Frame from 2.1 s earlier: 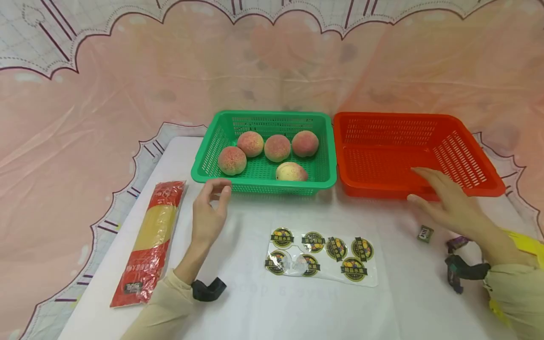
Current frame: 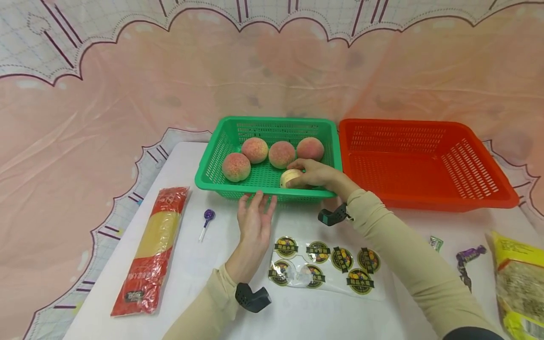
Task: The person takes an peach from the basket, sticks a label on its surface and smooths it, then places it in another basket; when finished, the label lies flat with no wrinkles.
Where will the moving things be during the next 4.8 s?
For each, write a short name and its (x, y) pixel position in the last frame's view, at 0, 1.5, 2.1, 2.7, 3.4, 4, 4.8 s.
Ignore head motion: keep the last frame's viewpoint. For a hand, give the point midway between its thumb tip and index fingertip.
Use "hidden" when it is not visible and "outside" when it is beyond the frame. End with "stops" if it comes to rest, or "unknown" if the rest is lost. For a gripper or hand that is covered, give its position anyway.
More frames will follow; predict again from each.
pink and yellow peach: (293, 179) (326, 193) (338, 219) (322, 224) stops
left hand: (253, 190) (251, 190) (252, 189) (253, 189) (276, 199) (288, 210) (292, 219)
right hand: (281, 176) (319, 184) (324, 215) (305, 226) (301, 227) (330, 222) (358, 253)

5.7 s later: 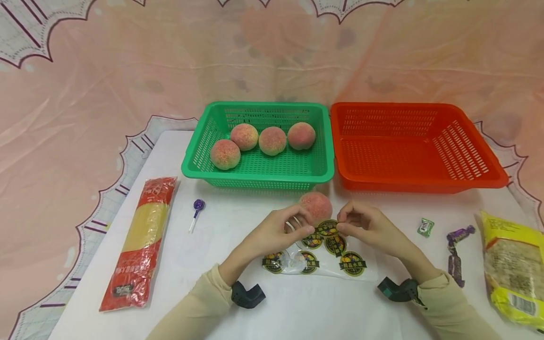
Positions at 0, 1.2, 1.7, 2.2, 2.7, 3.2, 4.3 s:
round black and gold label: (327, 230) (316, 217) stops
left hand: (306, 227) (307, 201) (305, 201) (303, 204) (303, 206) (307, 207) (303, 207)
right hand: (335, 228) (319, 204) (308, 200) (311, 201) (310, 207) (311, 203) (312, 208)

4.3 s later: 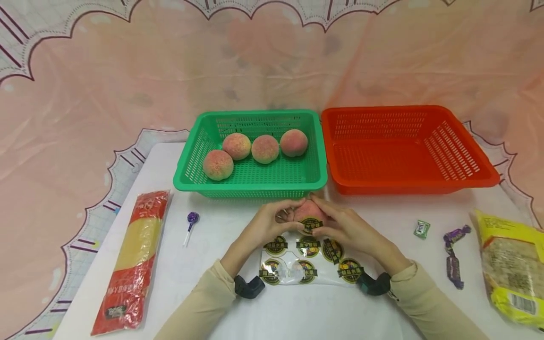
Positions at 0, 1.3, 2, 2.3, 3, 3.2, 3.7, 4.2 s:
pink and yellow peach: (309, 215) (320, 222) (366, 125) (382, 115) (381, 135) (379, 141) (378, 142) (375, 143)
round black and gold label: (310, 226) (324, 232) (374, 126) (390, 114) (389, 136) (387, 143) stops
left hand: (298, 214) (318, 216) (362, 114) (379, 104) (379, 126) (379, 132) (373, 133) (371, 123)
right hand: (307, 214) (436, 183) (418, 189) (417, 186) (414, 185) stops

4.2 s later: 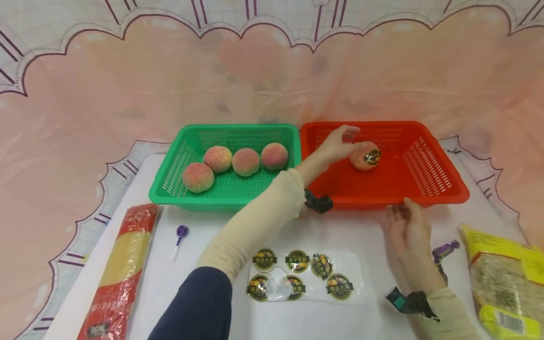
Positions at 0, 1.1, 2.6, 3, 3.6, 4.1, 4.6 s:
left hand: (358, 138) (220, 206) (208, 204) stops
right hand: (400, 197) (349, 192) (237, 149) (233, 152) (236, 155) (234, 153) (234, 147)

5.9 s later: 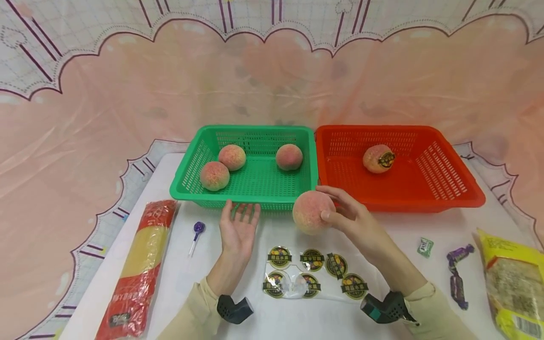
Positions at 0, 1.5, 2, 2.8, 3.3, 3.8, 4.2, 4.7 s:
pink peach: (313, 212) (324, 224) stops
round black and gold label: (354, 286) (354, 286) (354, 286) (360, 278) (350, 258) (327, 236) (325, 230) (326, 230)
left hand: (227, 199) (274, 227) (277, 229) (276, 230) (301, 237) (319, 223) (317, 217) (320, 216)
right hand: (313, 201) (328, 227) (346, 261) (357, 274) (343, 254) (323, 228) (326, 228) (326, 222)

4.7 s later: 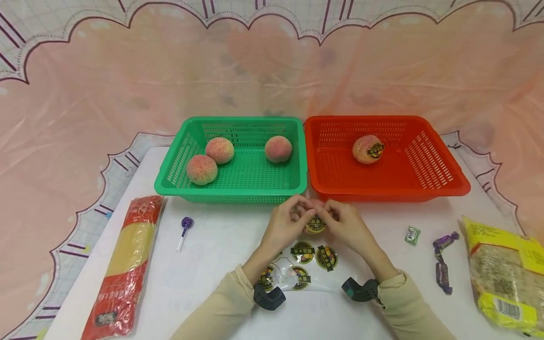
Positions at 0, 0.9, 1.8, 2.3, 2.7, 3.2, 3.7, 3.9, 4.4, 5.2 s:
right hand: (314, 216) (312, 206) (313, 212) (312, 214) (313, 215) (314, 209) (307, 209) (307, 207) (335, 198) (416, 190)

